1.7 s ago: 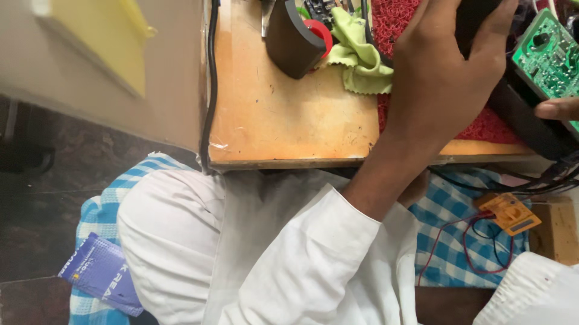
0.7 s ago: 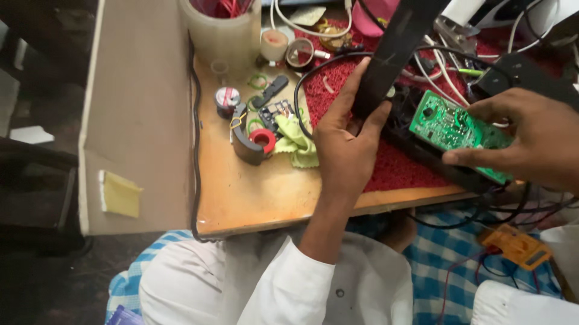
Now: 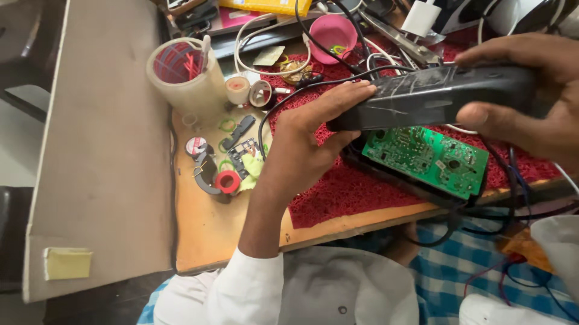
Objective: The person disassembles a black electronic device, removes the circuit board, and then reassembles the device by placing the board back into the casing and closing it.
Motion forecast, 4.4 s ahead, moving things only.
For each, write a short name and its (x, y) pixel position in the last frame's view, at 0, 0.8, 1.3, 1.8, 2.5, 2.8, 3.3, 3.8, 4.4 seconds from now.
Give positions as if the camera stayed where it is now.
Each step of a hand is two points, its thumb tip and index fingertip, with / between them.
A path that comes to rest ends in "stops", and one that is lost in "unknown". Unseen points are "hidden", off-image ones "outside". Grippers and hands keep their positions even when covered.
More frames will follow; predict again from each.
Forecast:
black casing half with orange INSTAX lining: (432, 97) (386, 61) (325, 48) (319, 55) (330, 57) (334, 56) (332, 65) (331, 71) (325, 73)
flat black cover plate: (500, 95) (500, 95) (500, 95) (504, 97) (431, 157) (426, 163) (425, 161) (424, 153) (425, 156)
left hand: (354, 139)/(371, 85) (360, 133)/(355, 61) (328, 119)/(332, 82) (324, 122)/(328, 85) (324, 131)/(318, 53) (326, 129)/(317, 54) (328, 133)/(319, 55) (327, 131)/(323, 61) (326, 130)/(321, 69)
right hand: (466, 122)/(474, 66) (389, 64)/(419, 3) (514, 166)/(522, 103) (499, 140)/(521, 82) (442, 196)/(452, 136) (440, 200)/(446, 139) (443, 200)/(443, 139) (447, 196)/(445, 138) (456, 180)/(447, 135)

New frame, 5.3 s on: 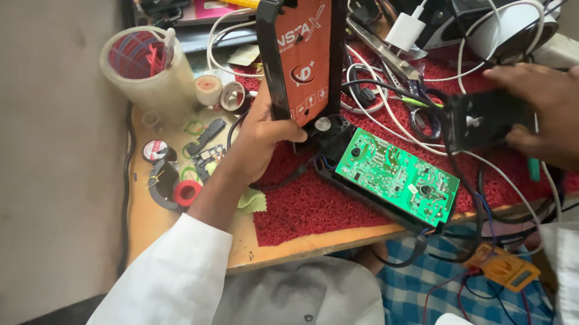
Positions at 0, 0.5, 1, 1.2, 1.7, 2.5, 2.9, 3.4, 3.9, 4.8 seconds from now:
black casing half with orange INSTAX lining: (303, 61) (307, 64) (314, 61) (320, 57) (314, 58) (307, 58) (305, 61) (311, 68) stops
flat black cover plate: (489, 120) (489, 139) outside outside (516, 139) (471, 153) (434, 161) (406, 173) (389, 171) (391, 168)
left hand: (298, 139)/(297, 60) (305, 140)/(303, 63) (308, 141)/(307, 54) (313, 142)/(310, 51) (310, 140)/(308, 56) (308, 136)/(308, 63) (309, 135)/(308, 66) (309, 141)/(303, 61) (307, 140)/(300, 58) (307, 141)/(296, 59)
right hand: (513, 128)/(499, 71) (478, 104)/(536, 105) outside/(567, 134) (563, 125)/(523, 127) (567, 114)/(480, 119) (501, 141)/(461, 117) (429, 189)/(431, 132) (400, 215)/(395, 155) (383, 210)/(379, 155) (390, 207)/(383, 152)

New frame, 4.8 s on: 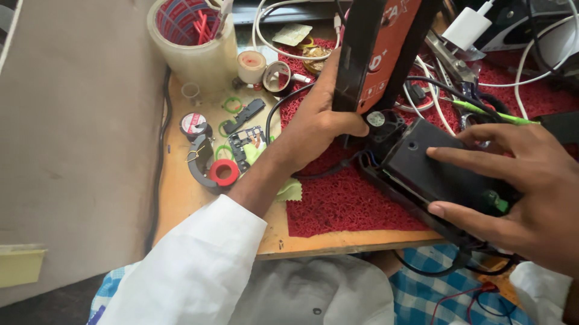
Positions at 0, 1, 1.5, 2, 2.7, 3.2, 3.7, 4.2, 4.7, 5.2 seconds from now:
black casing half with orange INSTAX lining: (382, 52) (384, 48) (384, 43) (369, 50) (379, 70) (391, 65) (373, 60) (345, 69) (344, 70) (335, 63)
flat black cover plate: (448, 172) (466, 185) (458, 181) (454, 179) (451, 178) (445, 176) (457, 172) (531, 148) (532, 147) (435, 166)
left hand: (363, 132)/(363, 39) (362, 135)/(365, 39) (366, 139)/(373, 48) (360, 136)/(370, 52) (364, 138)/(365, 45) (366, 133)/(370, 54) (363, 117)/(365, 44) (340, 88)/(332, 46) (331, 79)/(307, 39) (325, 71)/(312, 48)
right hand: (441, 213)/(440, 154) (450, 224)/(460, 170) (444, 221)/(448, 165) (468, 210)/(451, 164) (443, 212)/(444, 147) (438, 211)/(438, 150) (452, 201)/(454, 138) (572, 154)/(542, 132) (531, 165)/(518, 117) (422, 201)/(434, 133)

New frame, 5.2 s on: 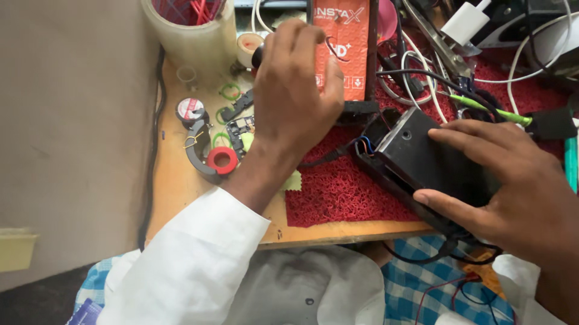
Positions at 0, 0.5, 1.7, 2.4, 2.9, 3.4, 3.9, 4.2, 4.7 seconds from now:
black casing half with orange INSTAX lining: (342, 52) (355, 53) stops
flat black cover plate: (436, 164) (446, 173) (453, 170) (448, 172) (459, 175) (452, 178) (449, 169) (486, 173) (464, 180)
black vented bottom casing: (403, 190) (403, 190) (403, 190) (403, 190) (414, 176) (397, 150) (392, 150) (423, 187) (432, 199)
left hand: (332, 60)/(321, 35) (405, 149)/(432, 114) (410, 157)/(441, 94) (406, 118)/(406, 95) (447, 179)/(376, 134) (416, 173)/(409, 158) (407, 173)/(399, 160) (409, 164)/(402, 149) (410, 165)/(402, 145)
right hand: (421, 199)/(437, 131) (431, 207)/(444, 137) (455, 226)/(472, 168) (455, 227)/(468, 167) (449, 214)/(465, 158) (430, 221)/(426, 166) (423, 217)/(420, 163) (475, 212)/(483, 134) (455, 239)/(478, 166)

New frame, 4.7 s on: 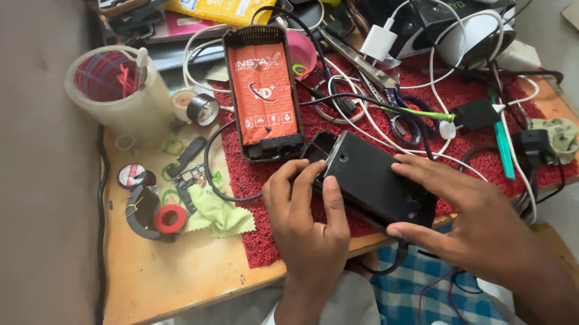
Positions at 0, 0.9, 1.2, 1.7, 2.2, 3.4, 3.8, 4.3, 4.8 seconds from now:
green circuit board: (332, 157) (332, 157) (332, 157) (384, 172) (377, 169) (406, 140) (407, 117) (394, 150) (383, 155)
flat black cover plate: (380, 183) (493, 135) (470, 116) (467, 125) stops
black vented bottom casing: (362, 206) (371, 197) (371, 197) (371, 197) (351, 187) (374, 191) (366, 211) (347, 239) (336, 248)
left hand: (331, 181)/(321, 165) (330, 185)/(307, 158) (329, 188)/(308, 157) (331, 192)/(305, 159) (377, 236)/(367, 208) (368, 225)/(359, 196) (359, 251)/(350, 228) (327, 274)/(322, 252) (334, 284)/(321, 259)
right hand: (393, 236)/(395, 166) (466, 179)/(478, 143) (470, 148)/(497, 112) (386, 208)/(395, 132) (384, 204)/(394, 139) (406, 159)/(417, 128) (406, 139)/(416, 111) (389, 178)/(407, 122) (310, 220)/(306, 202)

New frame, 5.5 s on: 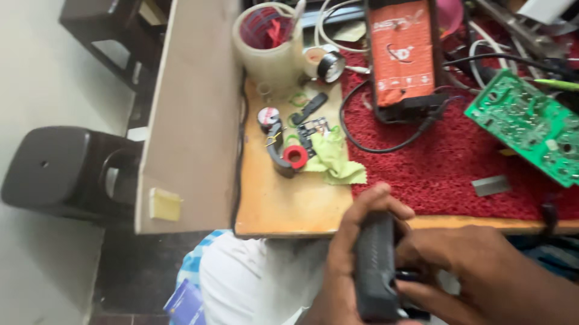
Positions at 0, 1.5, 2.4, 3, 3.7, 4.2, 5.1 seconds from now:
black vented bottom casing: (378, 266) (323, 300) (359, 271) (360, 263) (364, 265) (367, 267) (336, 257)
small grey rectangular piece: (490, 186) (490, 186) (508, 190) (412, 253) hidden hidden (445, 259)
left hand: (418, 313)/(380, 193) (302, 324)/(320, 245) outside/(376, 185) outside/(372, 209) outside/(372, 203) outside/(381, 205) (324, 301)/(349, 182)
right hand: (403, 295)/(394, 269) (453, 232)/(436, 216) (508, 198)/(507, 179) (457, 276)/(436, 253) (393, 263)/(382, 246) (406, 277)/(390, 260) (445, 284)/(432, 256)

